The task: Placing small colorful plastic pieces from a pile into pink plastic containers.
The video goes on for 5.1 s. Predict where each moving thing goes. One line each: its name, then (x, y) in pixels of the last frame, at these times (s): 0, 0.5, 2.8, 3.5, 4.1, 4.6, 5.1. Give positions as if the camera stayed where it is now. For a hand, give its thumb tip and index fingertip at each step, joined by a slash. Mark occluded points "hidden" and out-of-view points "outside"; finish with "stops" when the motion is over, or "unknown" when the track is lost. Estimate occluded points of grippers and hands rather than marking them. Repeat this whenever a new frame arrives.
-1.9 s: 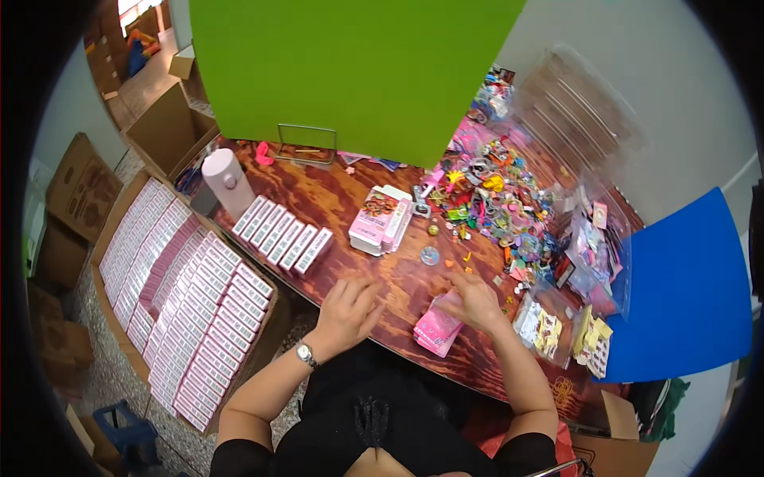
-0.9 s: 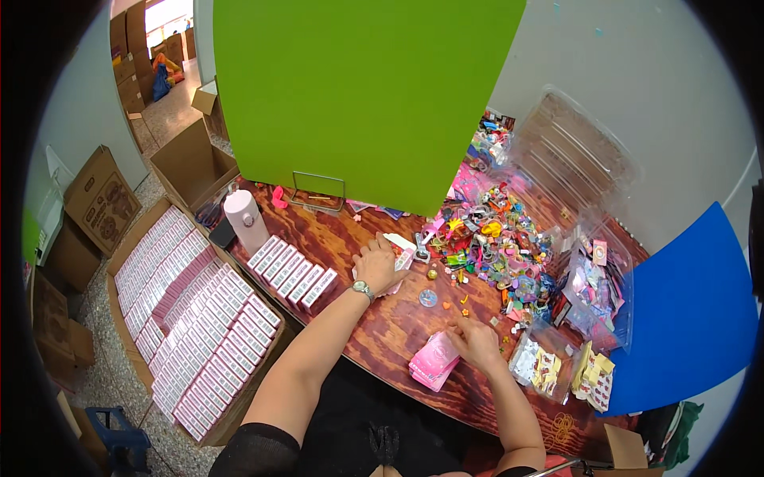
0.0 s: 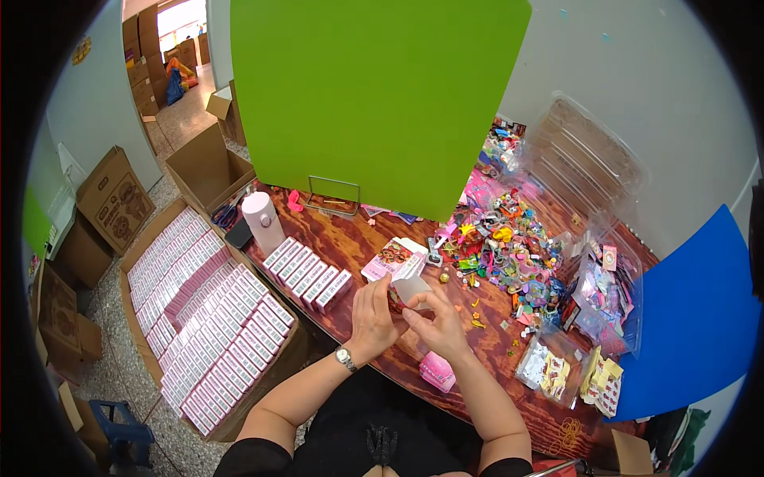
pink printed carton: (403, 293) (403, 310) (420, 316) (402, 329) (404, 338) (413, 340) (404, 333)
pink card packet: (438, 371) (438, 371) (438, 371) (452, 350) (436, 328) (425, 333) hidden
left hand: (408, 313)/(387, 272) (408, 327)/(396, 290) (418, 356)/(398, 299) (414, 351)/(396, 313) (414, 359)/(400, 324) (419, 361)/(404, 324) (407, 358)/(393, 319)
right hand: (408, 312)/(411, 292) (410, 325)/(413, 305) (443, 322)/(444, 303) (467, 345)/(470, 335) (458, 324)/(460, 316) (442, 333)/(443, 323) (440, 276)/(443, 261)

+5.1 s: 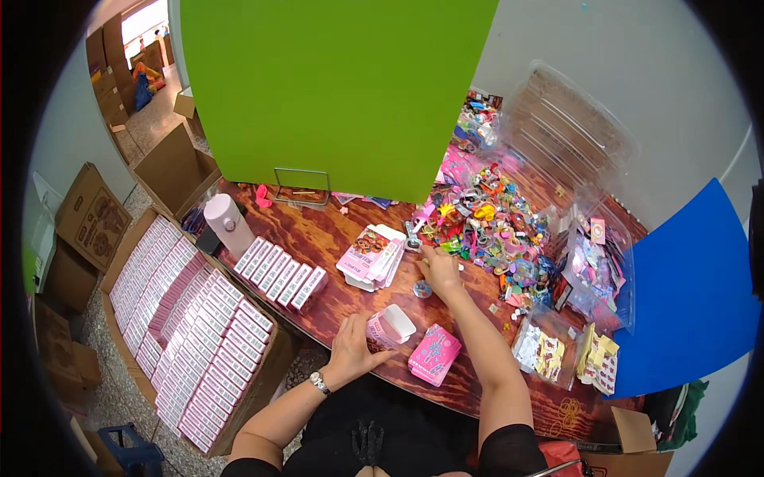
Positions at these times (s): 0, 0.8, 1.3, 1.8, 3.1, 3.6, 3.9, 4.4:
pink printed carton: (387, 328) (387, 323) (383, 324) (388, 322) (400, 330) (401, 333) (406, 333) (425, 333)
small gray and white toy: (413, 242) (398, 315) hidden hidden hidden hidden hidden hidden
left hand: (393, 352)/(373, 313) (396, 343)/(376, 306) (391, 345)/(380, 311) (398, 345)/(380, 304) (407, 356)/(391, 311) (405, 356)/(391, 312) (411, 355)/(400, 311) (432, 354)/(423, 312)
right hand: (420, 260)/(422, 244) (411, 312)/(408, 313) (394, 329)/(397, 315) (534, 330)/(537, 322) (554, 337)/(554, 336) (523, 344)/(532, 340) (537, 331)/(541, 326) (438, 338)/(438, 320)

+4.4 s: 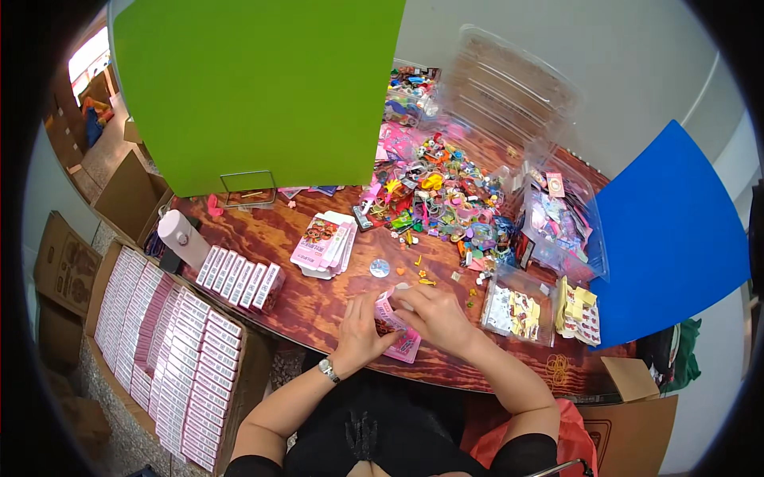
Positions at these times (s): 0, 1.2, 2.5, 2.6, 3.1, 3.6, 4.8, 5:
pink printed carton: (389, 312) (367, 309) (361, 312) (359, 313) (359, 314) (354, 316) (350, 316) (349, 311)
left hand: (401, 332)/(383, 291) (383, 327)/(363, 296) (376, 330)/(351, 282) (375, 329)/(343, 279) (375, 329)/(333, 281) (371, 331)/(332, 283) (371, 340)/(325, 289) (361, 334)/(323, 285)
right hand: (401, 315)/(397, 296) (386, 317)/(381, 304) (375, 315)/(367, 304) (374, 318)/(363, 308) (377, 317)/(372, 300) (368, 328)/(364, 306) (358, 328)/(353, 299) (357, 320)/(349, 294)

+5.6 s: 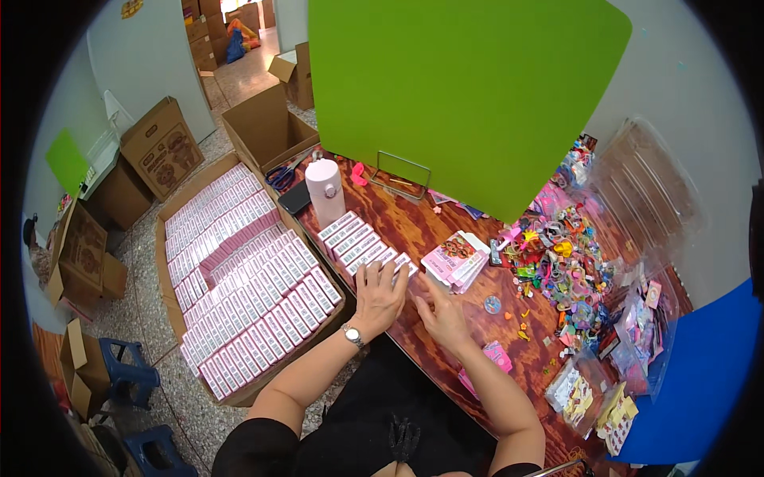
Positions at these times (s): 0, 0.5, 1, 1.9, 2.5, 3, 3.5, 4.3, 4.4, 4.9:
pink printed carton: (401, 268) (401, 275) (406, 277) (398, 288) stops
pink printed carton: (449, 258) (449, 258) (454, 262) (435, 285) (438, 295) (447, 315) (445, 321) stops
left hand: (402, 288)/(405, 266) (394, 297)/(396, 265) (402, 290)/(406, 264) (449, 309)/(426, 265) (453, 317)/(431, 276) (446, 332)/(444, 297) (447, 336)/(447, 305) (443, 335)/(439, 285) (444, 333)/(439, 286) (441, 340)/(435, 289)
right hand: (418, 299)/(420, 276) (404, 279)/(413, 254) (448, 278)/(452, 270) (440, 346)/(432, 333) (440, 358)/(432, 346) (449, 327)/(455, 306) (463, 315)/(458, 307) (453, 327)/(455, 314) (454, 327)/(454, 314) (452, 336)/(460, 311)

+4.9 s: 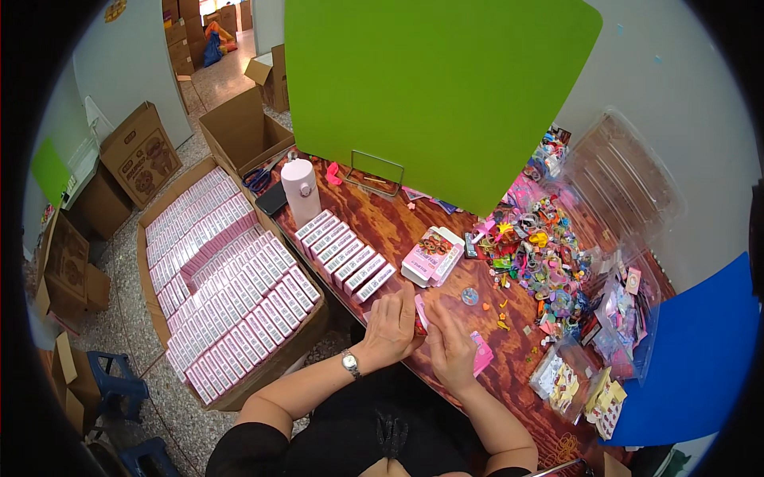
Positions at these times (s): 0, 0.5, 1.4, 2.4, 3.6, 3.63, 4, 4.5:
pink printed carton: (420, 312) (428, 314) (427, 329) (433, 323) (435, 327) (433, 327) (432, 326) (429, 320)
pink card packet with blue lettering: (476, 355) (476, 355) (468, 356) (477, 321) (440, 329) (438, 329) (437, 327) (433, 320)
left hand: (419, 333)/(410, 282) (420, 330)/(415, 279) (433, 345)/(429, 304) (438, 342)/(427, 310) (428, 346)/(425, 312) (426, 346)/(423, 312) (427, 344)/(422, 310) (429, 340)/(421, 304)
right hand: (430, 327)/(436, 302) (428, 328)/(442, 295) (475, 355)/(486, 341) (504, 332)/(506, 330) (502, 280)/(509, 273) (500, 279)/(509, 272) (495, 268)/(505, 263) (508, 271)/(513, 265)

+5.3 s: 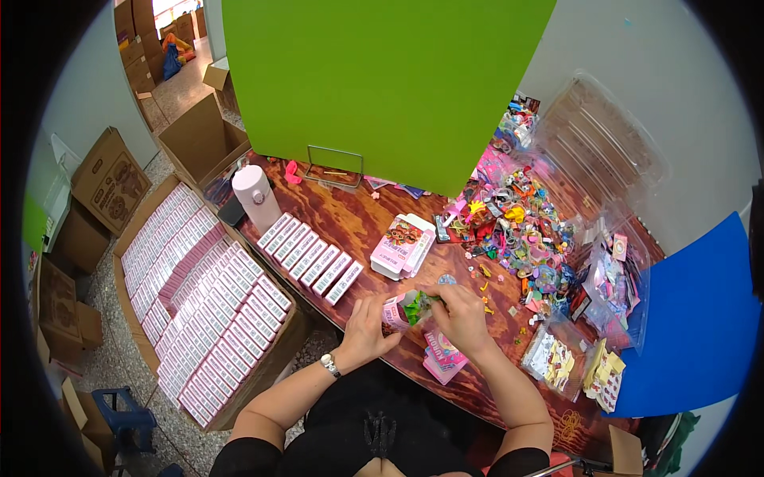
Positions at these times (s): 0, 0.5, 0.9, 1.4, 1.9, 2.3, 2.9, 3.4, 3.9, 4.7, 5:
pink printed carton: (400, 312) (400, 314) (400, 315) (404, 314) (403, 314) (410, 313) (413, 316) (414, 318) (414, 318) (428, 324) (425, 318)
left hand: (397, 332)/(389, 294) (396, 335)/(383, 287) (398, 336)/(390, 291) (404, 335)/(390, 290) (407, 335)/(399, 295) (406, 333)/(400, 291) (413, 336)/(404, 294) (413, 339)/(406, 296) (413, 339)/(406, 296) (425, 345)/(425, 304) (428, 342)/(412, 291)
right hand: (434, 301)/(431, 292) (427, 314)/(421, 304) (411, 323)/(407, 312) (465, 302)/(462, 290) (421, 324)/(419, 311) (559, 342)/(562, 334) (566, 347)/(569, 348) (542, 345)/(544, 346) (536, 345)/(541, 342) (440, 332)/(445, 319) (446, 333)/(448, 320)

